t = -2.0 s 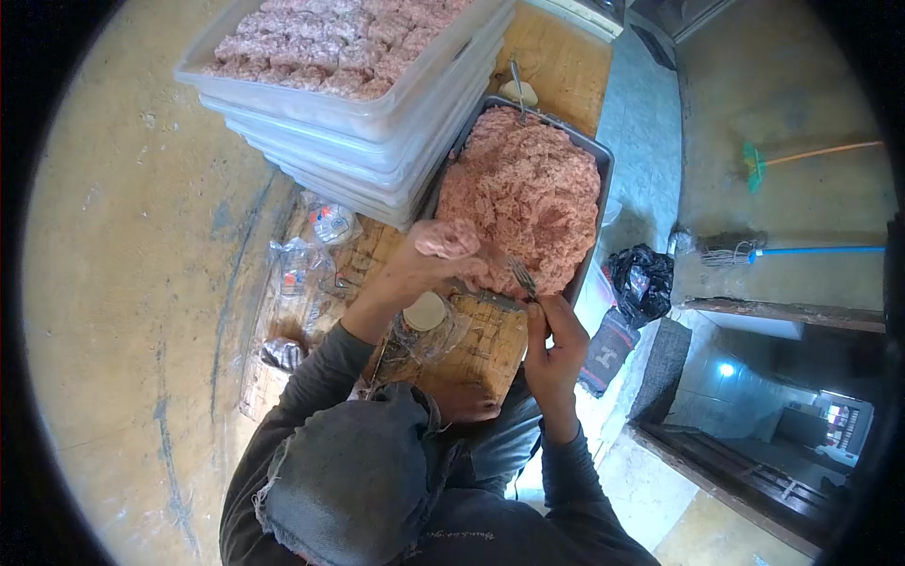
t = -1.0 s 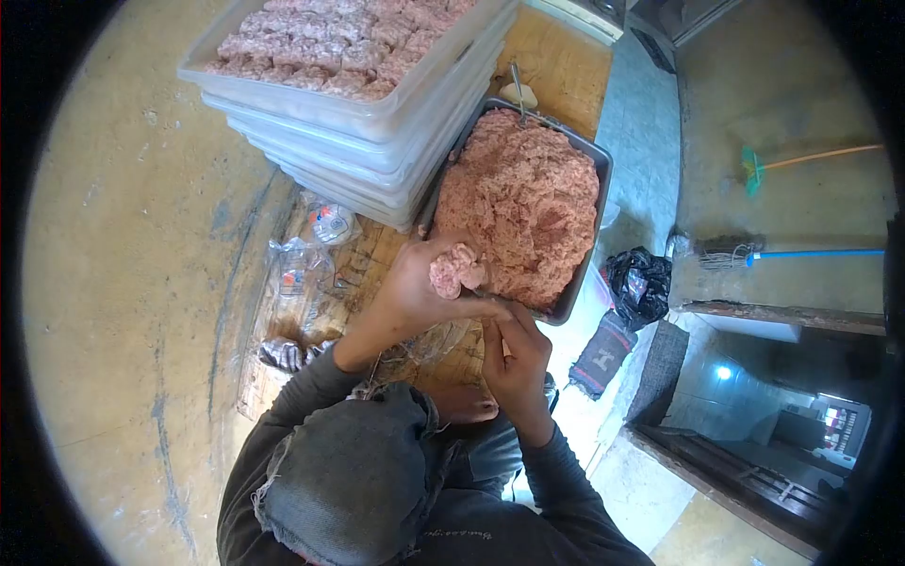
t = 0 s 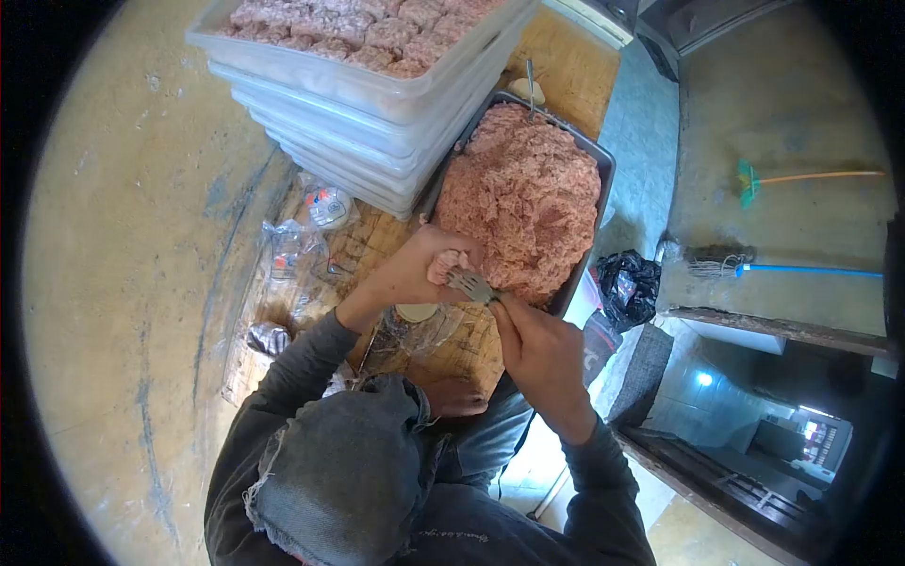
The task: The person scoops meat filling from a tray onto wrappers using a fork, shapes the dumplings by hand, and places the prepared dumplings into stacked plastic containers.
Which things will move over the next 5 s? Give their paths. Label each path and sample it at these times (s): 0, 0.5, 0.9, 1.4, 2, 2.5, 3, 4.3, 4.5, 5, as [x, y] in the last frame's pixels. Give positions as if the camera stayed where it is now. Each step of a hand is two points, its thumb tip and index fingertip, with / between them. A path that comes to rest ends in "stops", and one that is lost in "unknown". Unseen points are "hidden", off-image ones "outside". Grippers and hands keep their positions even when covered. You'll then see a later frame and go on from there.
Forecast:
metal fork with black handle: [481, 290] [473, 285] [487, 293] [501, 301] [516, 303] [516, 301] [529, 290] [516, 295] [555, 276] [556, 325]
meat-filled dumpling: [450, 266] [451, 268] [454, 271] [455, 279] [467, 276] [460, 275] [481, 267] [485, 276] [478, 269] [491, 265]
left hand: [468, 299]/[478, 269] [467, 300]/[467, 275] [465, 305]/[474, 276] [471, 307]/[487, 275] [483, 306]/[495, 264] [484, 305]/[485, 271] [513, 290]/[512, 262] [489, 280]/[514, 248] [484, 272]/[501, 239] [512, 297]/[509, 274]
right hand: [496, 308]/[504, 307] [488, 302]/[499, 308] [500, 306]/[517, 317] [521, 315]/[522, 314] [529, 324]/[535, 326] [528, 329]/[533, 314] [539, 312]/[542, 312] [536, 314]/[529, 318] [554, 306]/[553, 303] [571, 351]/[572, 333]

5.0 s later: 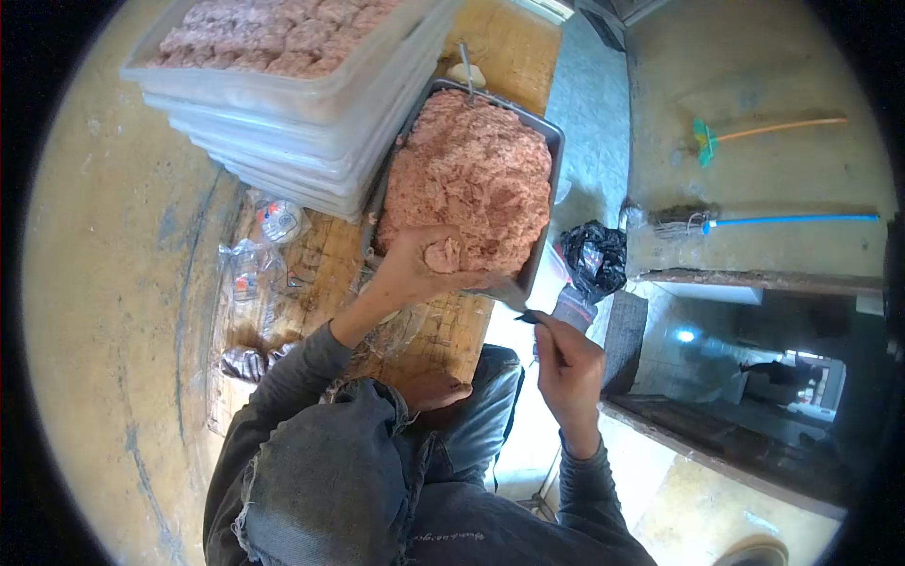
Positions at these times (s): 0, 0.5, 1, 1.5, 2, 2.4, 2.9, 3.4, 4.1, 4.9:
metal fork with black handle: [519, 307] [493, 291] [476, 301] [490, 316] [528, 309] [453, 372] [496, 393] hidden hidden [531, 178]
meat-filled dumpling: [444, 255] [446, 269] [443, 276] [444, 291] [435, 261] outside hidden hidden hidden hidden
left hand: [469, 284]/[463, 262] [477, 292]/[459, 271] [470, 307]/[472, 261] [470, 332]/[465, 289] [450, 305]/[461, 237] outside outside [377, 215]/[379, 166] [374, 322]/[379, 304] [380, 313]/[380, 303]
right hand: [538, 331]/[536, 312] [511, 314]/[510, 306] [507, 323]/[510, 316] [523, 345]/[527, 338] [545, 334]/[545, 331] [471, 388]/[477, 385] [506, 405]/[506, 400] [488, 385]/[488, 367] [515, 183]/[525, 182] [520, 174]/[537, 183]

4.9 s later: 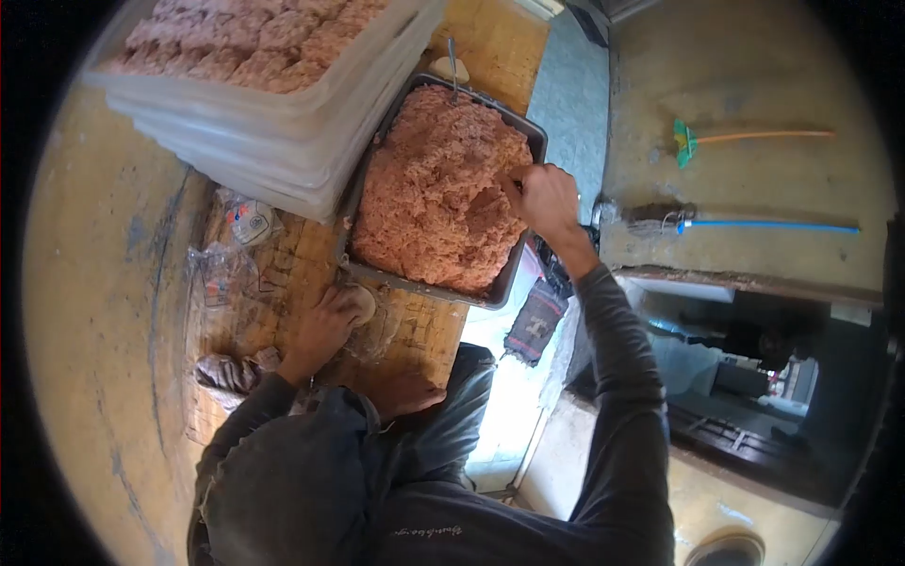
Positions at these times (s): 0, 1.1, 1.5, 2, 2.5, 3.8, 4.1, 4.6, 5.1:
metal fork with black handle: [513, 184] [462, 257] [438, 275] [458, 290] [477, 274] [501, 293] [475, 253] [454, 285] [420, 306]
meat-filled dumpling: [358, 304] [438, 250] [402, 253] [432, 261] [403, 238] [391, 256] [402, 261] [427, 275] [380, 269]
left hand: [355, 318]/[355, 308] [426, 237]/[447, 222] [396, 238]/[415, 230] [432, 263]/[464, 234] [413, 236]/[428, 213] [388, 238]/[402, 225] [408, 242]/[426, 227] [415, 248]/[442, 240] [362, 248]/[394, 237]
right hand: [503, 180]/[519, 189] [481, 303]/[472, 261] [453, 320]/[439, 277] [478, 315]/[471, 293] [514, 305]/[510, 288] [505, 307]/[505, 307] [482, 282]/[483, 282] [465, 303]/[461, 302] [436, 324]/[436, 319]

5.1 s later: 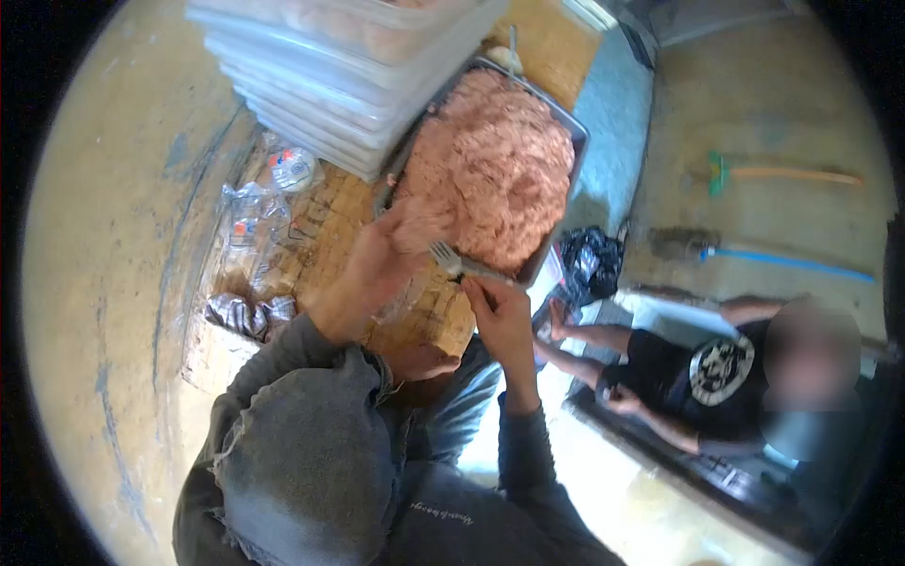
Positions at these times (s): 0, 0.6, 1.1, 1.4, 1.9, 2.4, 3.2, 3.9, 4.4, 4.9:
metal fork with black handle: [452, 267] [446, 213] [415, 188] [408, 212] [444, 255] [504, 273] [495, 290] [498, 278] [505, 279] [501, 271]
meat-filled dumpling: [420, 225] [347, 226] [351, 247] [349, 238] [393, 230] [484, 238] [464, 262] [474, 252] [472, 230] [466, 242]
left hand: [406, 200]/[439, 197] [316, 201]/[352, 195] [323, 228]/[350, 222] [328, 220]/[352, 212] [372, 202]/[412, 198] [459, 284]/[472, 159] [498, 320]/[507, 269] [511, 297]/[504, 251] [498, 272]/[509, 233] [479, 282]/[506, 249]
right hand: [467, 287]/[466, 284] [458, 231]/[457, 228] [428, 211]/[432, 208] [422, 224]/[433, 230] [463, 264]/[467, 264] [520, 295]/[513, 300] [500, 308]/[495, 305] [494, 302]/[492, 296] [517, 302]/[506, 301] [525, 293]/[525, 286]

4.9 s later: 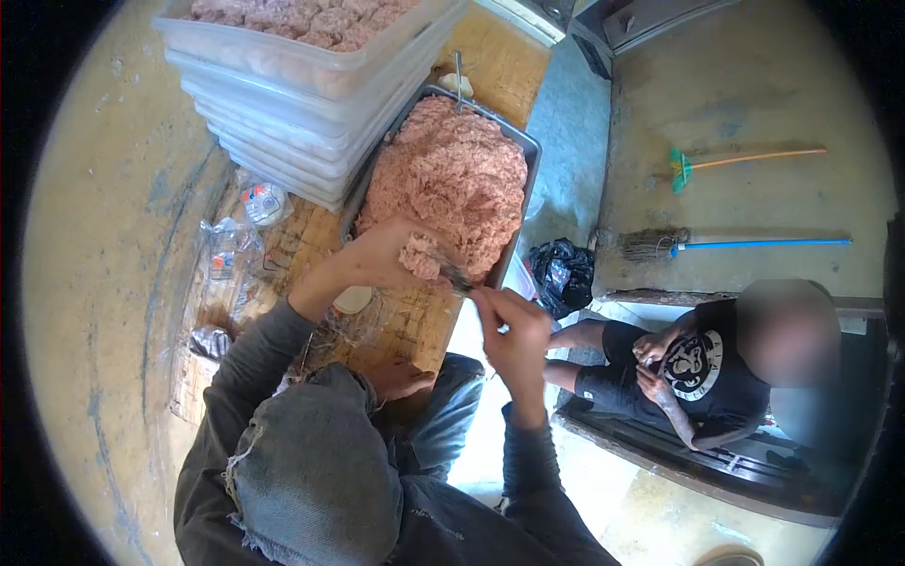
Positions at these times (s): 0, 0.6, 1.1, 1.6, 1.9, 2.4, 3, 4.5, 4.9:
metal fork with black handle: [457, 279] [432, 275] [421, 286] [406, 279] [403, 314] [424, 290] [419, 294] [416, 291] [443, 281]
meat-filled dumpling: [421, 255] [396, 252] [404, 268] [391, 274] [391, 287] [396, 276] [400, 280] [388, 278] [406, 276]
left hand: [436, 291]/[460, 258] [411, 274]/[423, 237] [414, 291]/[416, 259] [412, 300]/[401, 269] [406, 321]/[405, 287] [413, 299]/[409, 269] [426, 299]/[425, 271] [417, 304]/[405, 282] [427, 307]/[430, 260]
right hand: [482, 297]/[481, 290] [457, 301]/[453, 279] [439, 315]/[430, 288] [425, 302]/[414, 280] [445, 329]/[420, 304] [455, 315]/[437, 288] [440, 324]/[432, 296] [440, 317]/[426, 287] [472, 310]/[459, 277]

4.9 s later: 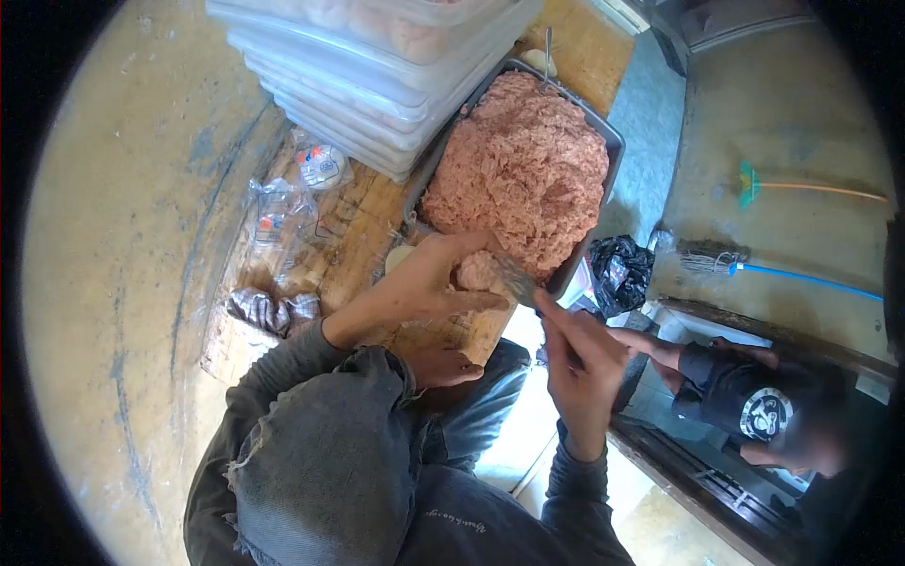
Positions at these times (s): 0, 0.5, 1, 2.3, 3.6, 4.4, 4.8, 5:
metal fork with black handle: [520, 287] [515, 306] [518, 314] hidden [550, 270] [522, 257] [538, 261] [542, 289]
meat-filled dumpling: [477, 272] [490, 280] [509, 144] hidden hidden hidden hidden hidden
round wrapper with meat filling: hidden hidden hidden [435, 263] [536, 252] [489, 236] [477, 234] [477, 232]
left hand: [495, 310]/[505, 257] [523, 319]/[541, 262] [483, 196]/[520, 73] [427, 304]/[436, 290] [548, 257]/[551, 233] [499, 237]/[504, 213] [498, 236]/[493, 209] [486, 215]/[486, 202]
right hand: [545, 323]/[539, 288] [547, 353]/[543, 316] [529, 342]/[532, 324] [597, 188]/[599, 191] [548, 303]/[556, 266] [524, 279]/[524, 272] [542, 276]/[541, 283] [547, 299]/[546, 305]

